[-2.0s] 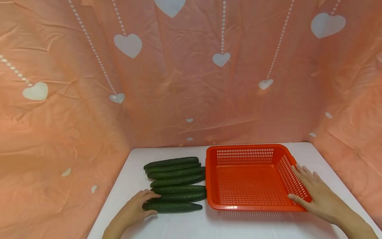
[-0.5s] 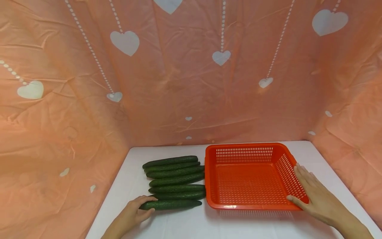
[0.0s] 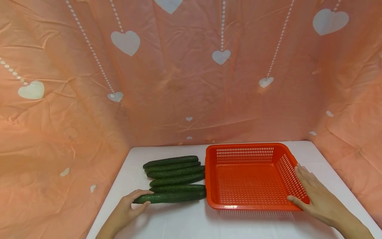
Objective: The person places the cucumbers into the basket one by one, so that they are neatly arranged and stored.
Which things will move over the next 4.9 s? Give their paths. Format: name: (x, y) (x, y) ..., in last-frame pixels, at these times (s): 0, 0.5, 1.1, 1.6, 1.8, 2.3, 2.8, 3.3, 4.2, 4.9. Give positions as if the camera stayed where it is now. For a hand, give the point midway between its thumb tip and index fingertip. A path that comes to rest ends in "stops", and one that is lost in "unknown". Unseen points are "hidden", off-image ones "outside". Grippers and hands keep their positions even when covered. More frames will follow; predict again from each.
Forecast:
green cucumber: (168, 198) (174, 181) (210, 173) (232, 178) (239, 179) (248, 185) (255, 191) (250, 199) stops
left hand: (150, 198) (156, 184) (194, 176) (215, 177) (223, 178) (234, 183) (240, 188) (214, 172) (175, 188) (160, 198)

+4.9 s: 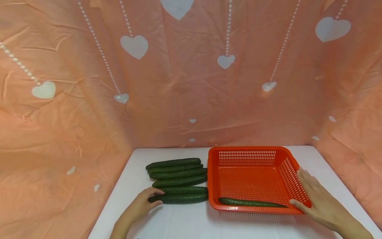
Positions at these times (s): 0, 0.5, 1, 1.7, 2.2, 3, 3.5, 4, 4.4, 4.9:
green cucumber: (178, 199) (179, 199) (180, 200) (177, 195) (170, 183) (194, 170) (214, 169) (233, 173) (246, 180) (251, 186)
left hand: (162, 199) (161, 203) (162, 205) (160, 195) (150, 184) (176, 171) (196, 169) (215, 172) (228, 176) (236, 181)

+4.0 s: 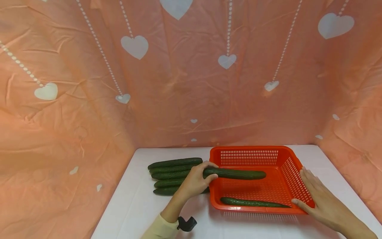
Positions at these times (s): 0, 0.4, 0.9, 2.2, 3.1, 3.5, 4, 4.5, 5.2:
green cucumber: (235, 174) (247, 180) (253, 186) (247, 177) stops
green cucumber: (173, 191) (173, 191) (173, 191) (173, 191) (173, 191) (173, 191) (181, 190) (181, 192) (172, 185)
left hand: (216, 172) (230, 176) (238, 181) (213, 177) (177, 184) (168, 190) (166, 197) (166, 197) (156, 186)

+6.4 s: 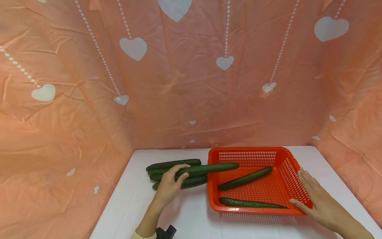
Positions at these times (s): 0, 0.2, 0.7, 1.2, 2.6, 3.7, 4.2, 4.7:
green cucumber: (207, 169) (217, 171) (237, 176) (247, 182) (251, 191) stops
left hand: (188, 171) (198, 171) (217, 174) (229, 178) (226, 174) (176, 179) (169, 184) (169, 190)

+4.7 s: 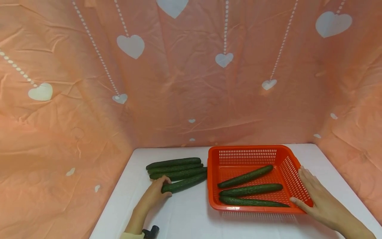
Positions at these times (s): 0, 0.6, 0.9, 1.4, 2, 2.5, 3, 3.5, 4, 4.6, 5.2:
green cucumber: (184, 185) (183, 186) (181, 184) (176, 177) (187, 168) (206, 164) (220, 162) (233, 160) (239, 159) (244, 164) (247, 170)
left hand: (169, 189) (170, 190) (167, 190) (160, 184) (173, 175) (190, 168) (205, 163) (217, 159) (226, 157) (230, 161) (234, 161)

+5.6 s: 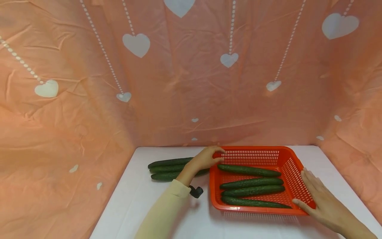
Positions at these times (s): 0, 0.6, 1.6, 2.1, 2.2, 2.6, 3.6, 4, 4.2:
green cucumber: (175, 175) (175, 175) (183, 175) (184, 176) (184, 176) (183, 176) (173, 171) (182, 168) (189, 168)
left hand: (223, 157) (196, 162) (167, 177) (165, 181) (165, 181) (164, 181) (152, 177) (158, 174) (165, 174)

